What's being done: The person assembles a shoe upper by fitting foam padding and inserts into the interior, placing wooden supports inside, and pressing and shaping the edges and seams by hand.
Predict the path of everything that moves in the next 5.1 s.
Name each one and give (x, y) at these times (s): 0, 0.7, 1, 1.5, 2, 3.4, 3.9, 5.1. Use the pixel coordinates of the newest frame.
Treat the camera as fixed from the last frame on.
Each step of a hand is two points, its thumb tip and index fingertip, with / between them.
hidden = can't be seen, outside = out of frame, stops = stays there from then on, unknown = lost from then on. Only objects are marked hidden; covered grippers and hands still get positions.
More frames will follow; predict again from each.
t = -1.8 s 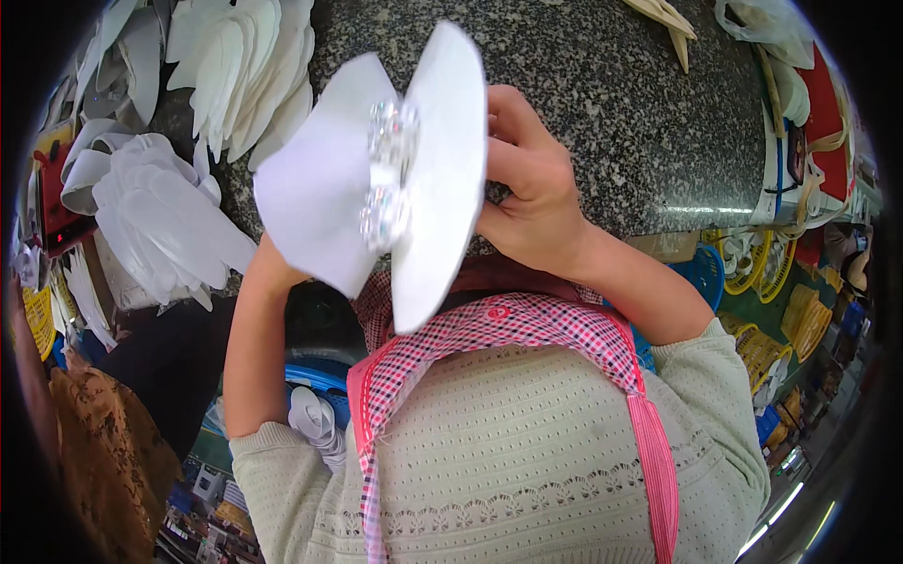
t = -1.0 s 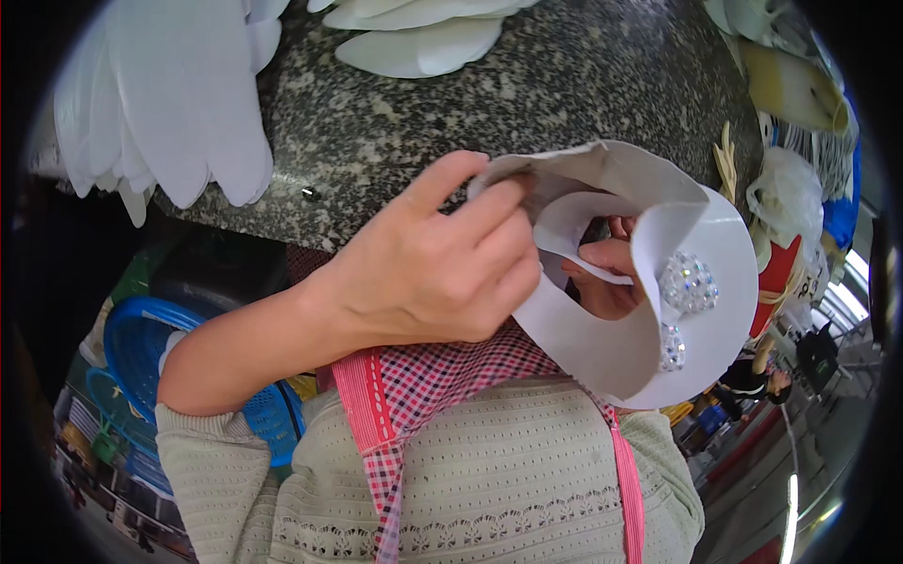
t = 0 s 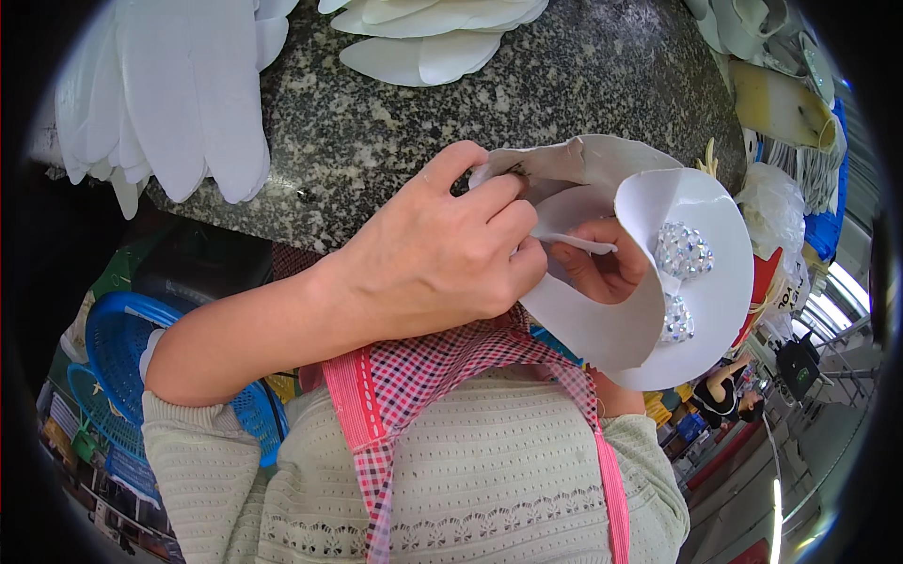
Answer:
white shoe upper with rhinestone bow: (628, 257) (629, 259) (634, 262) (624, 256) (579, 141) (525, 117) (575, 171) (508, 127)
white flat insert: (576, 243) (567, 225) (568, 223) hidden hidden hidden hidden hidden
left hand: (491, 261)/(496, 251) (488, 259)/(497, 247) (488, 260)/(500, 247) (501, 258)/(500, 251) (473, 229)/(501, 207) (468, 232)/(507, 203) (450, 155)/(505, 147) (457, 241)/(472, 233)
right hand: (552, 253)/(568, 241) (547, 231)/(564, 220) (546, 228)/(564, 215) (555, 257)/(572, 216) (575, 192)/(587, 161) (552, 244)/(549, 227) (568, 238)/(570, 214) (495, 201)/(506, 177)

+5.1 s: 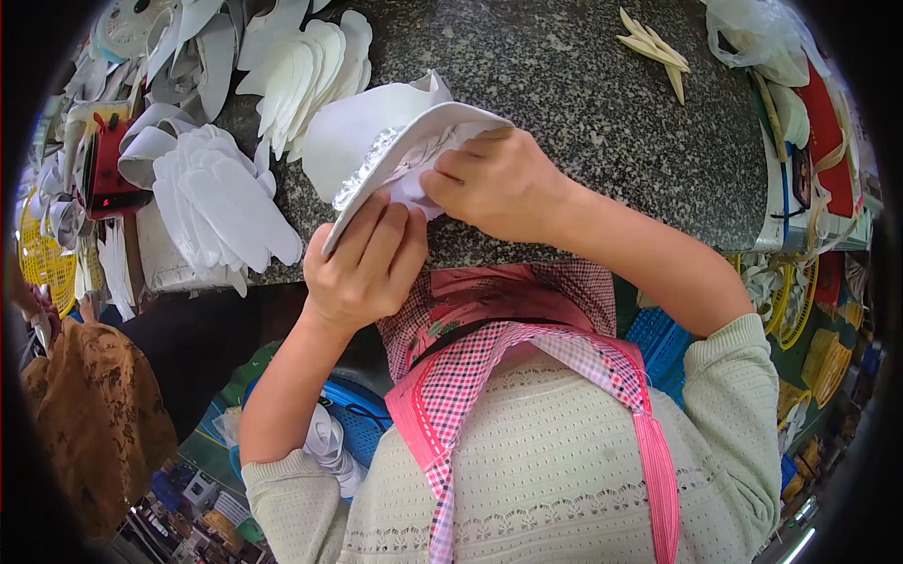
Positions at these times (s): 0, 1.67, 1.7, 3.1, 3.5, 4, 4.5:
white shoe upper with rhinestone bow: (395, 148) (420, 137) (418, 142) (422, 160) (416, 162) (428, 182) (433, 134)
left hand: (403, 232)/(410, 222) (429, 215)/(429, 203) (427, 218)/(427, 204) (407, 255)/(420, 202) (414, 260)/(420, 216) (396, 259)/(414, 221) (432, 230)/(437, 203)
right hand: (441, 195)/(432, 176) (463, 171)/(449, 146) (463, 174)/(448, 151) (505, 189)/(448, 176) (504, 200)/(436, 178) (501, 224)/(440, 195) (511, 199)/(459, 172)

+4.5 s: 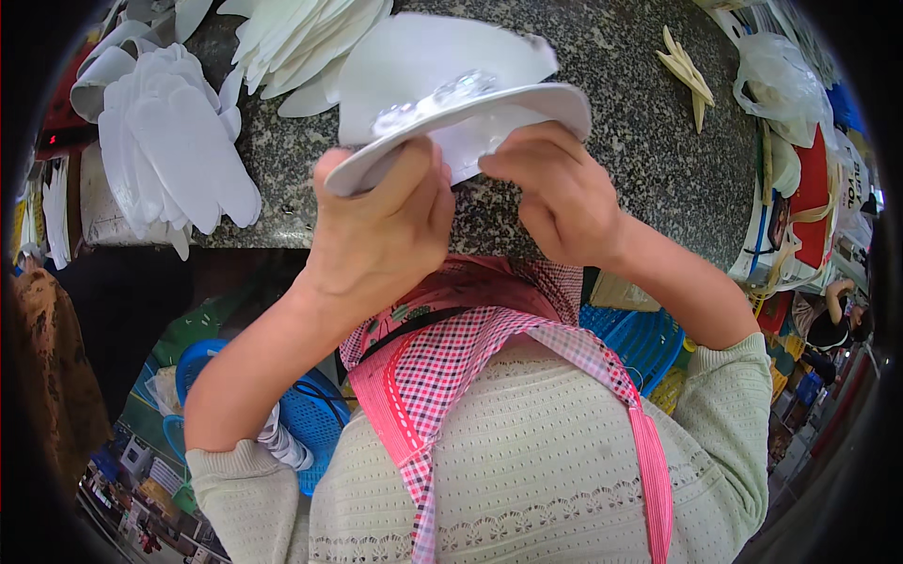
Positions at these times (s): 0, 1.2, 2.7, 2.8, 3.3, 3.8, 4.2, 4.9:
white shoe upper with rhinestone bow: (451, 96) (499, 50) outside outside (544, 16) (557, 0) outside outside
left hand: (424, 205)/(436, 176) (442, 111)/(472, 30) (571, 18)/outside (579, 16)/outside outside (594, 42)/outside (566, 35)/outside (591, 65)/outside
right hand: (523, 187)/(480, 146) (551, 107)/(521, 84) (635, 33)/outside (618, 35)/outside (619, 36)/(579, 18) (638, 36)/(593, 25) (596, 61)/(547, 30) (616, 69)/(570, 37)

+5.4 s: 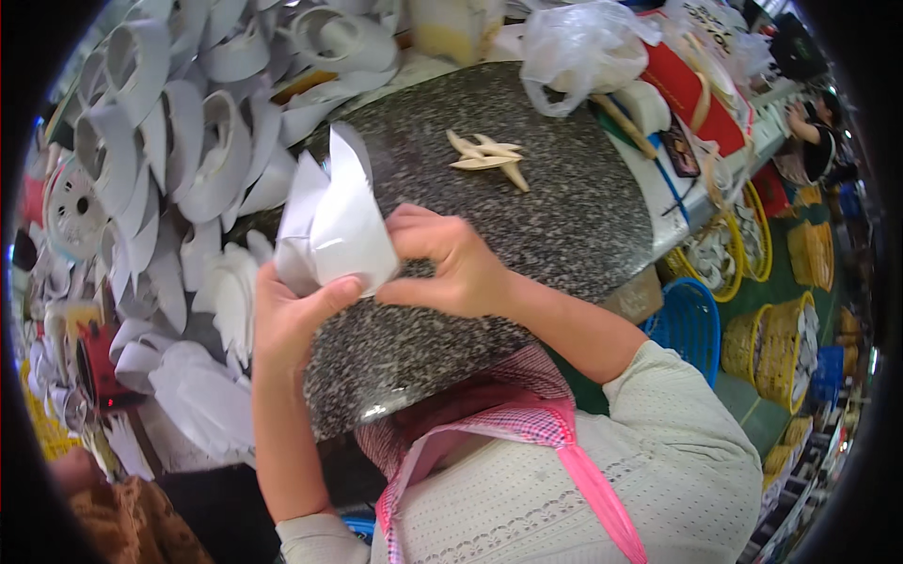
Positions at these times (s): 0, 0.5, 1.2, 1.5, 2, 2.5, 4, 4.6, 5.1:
white shoe upper with rhinestone bow: (336, 223) (368, 207) (355, 203) stops
tan pointed padding strip: hidden hidden (489, 170) (485, 149) (484, 153) (491, 158) (510, 152) (461, 128) (472, 123)
bunch of tan pointed strips: (488, 155) (488, 155) (488, 155) (488, 155) (488, 155) (488, 155) (533, 152) (540, 137) (521, 138)
left hand: (339, 295)/(333, 231) (374, 268)/(366, 236) (506, 188)/(476, 167) (492, 182)/(475, 170) (490, 181)/(479, 178) (494, 185)/(483, 181) (505, 167)/(488, 157) (478, 140)/(459, 137) (483, 138)/(460, 130)
right hand: (389, 291)/(377, 266) (485, 139)/(481, 125) (487, 154)/(494, 153) (494, 152)/(498, 152) (492, 175)/(494, 153) (506, 171)/(499, 138) (531, 159)/(535, 139) (544, 141)/(549, 145) (508, 151)/(533, 132)

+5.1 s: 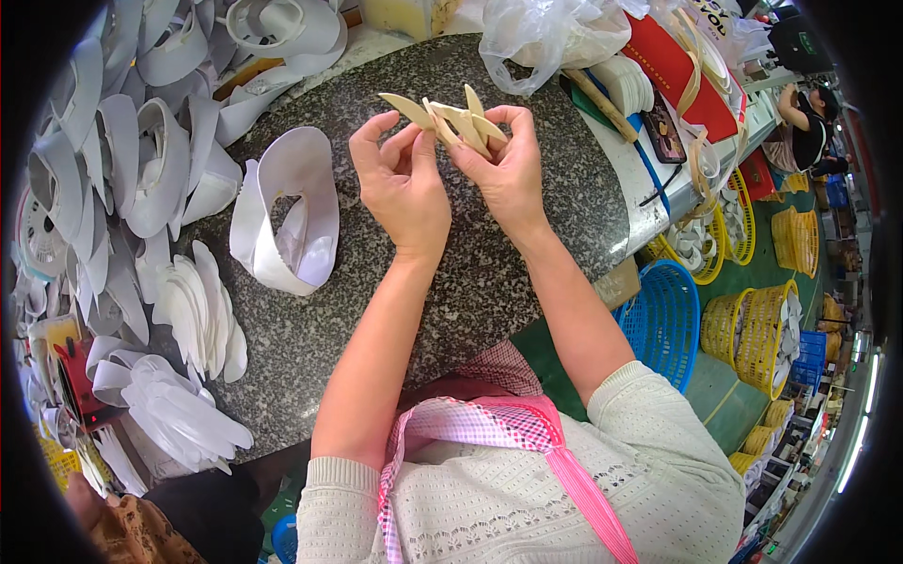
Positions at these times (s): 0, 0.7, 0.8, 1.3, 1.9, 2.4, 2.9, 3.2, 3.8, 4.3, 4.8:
white shoe upper with rhinestone bow: (286, 210) (286, 210) (286, 210) (280, 264) (252, 332) (255, 333) (265, 326) (268, 323) (264, 306) (260, 289) (266, 276)
tan pointed padding strip: (409, 111) (455, 266) (434, 295) (359, 295) (279, 322) (282, 326) (283, 321) (286, 321) (283, 313) (288, 296) (287, 285)
bunch of tan pointed strips: (468, 124) (480, 150) stops
left hand: (422, 128)/(395, 120) (412, 291)/(409, 273) (355, 302)/(326, 279) (282, 325)/(280, 298) (280, 367)/(280, 353) (279, 358)/(273, 337) (288, 362)/(284, 351) (299, 365)/(290, 351) (292, 365)/(292, 335) (288, 357)/(288, 325) (289, 354)/(290, 313)
right hand: (453, 140)/(485, 116) (443, 271)/(435, 235) (439, 264)/(438, 254) (375, 280)/(364, 271) (286, 307)/(281, 308) (289, 304)/(281, 304) (290, 301)/(285, 298) (291, 299)/(284, 296) (291, 296)/(284, 288) (295, 281)/(288, 276) (298, 284)/(294, 275)

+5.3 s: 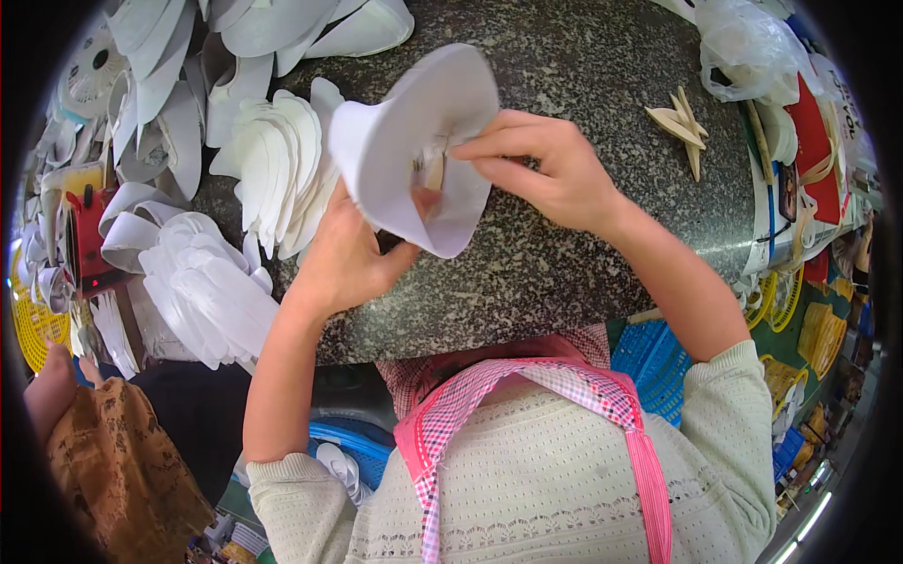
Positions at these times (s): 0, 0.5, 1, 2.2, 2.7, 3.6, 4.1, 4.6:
white shoe upper with rhinestone bow: (416, 148) (393, 206) (399, 111) (524, 204) (554, 176) (560, 178) (552, 168) (561, 174)
tan pointed padding strip: (435, 169) (424, 195) hidden hidden hidden hidden hidden hidden
left hand: (408, 248)/(425, 208) (400, 265)/(406, 245) (383, 235)/(359, 174) (471, 117)/(447, 129) (514, 153)/(497, 166) (505, 141)/(496, 162) (514, 130)/(489, 158) (528, 113)/(521, 142)
right hand: (481, 182)/(462, 169) (459, 278)/(439, 214) (450, 236)/(437, 208) (588, 209)/(514, 122) (552, 257)/(529, 191) (584, 253)/(543, 154) (537, 266)/(528, 214) (569, 261)/(545, 188)

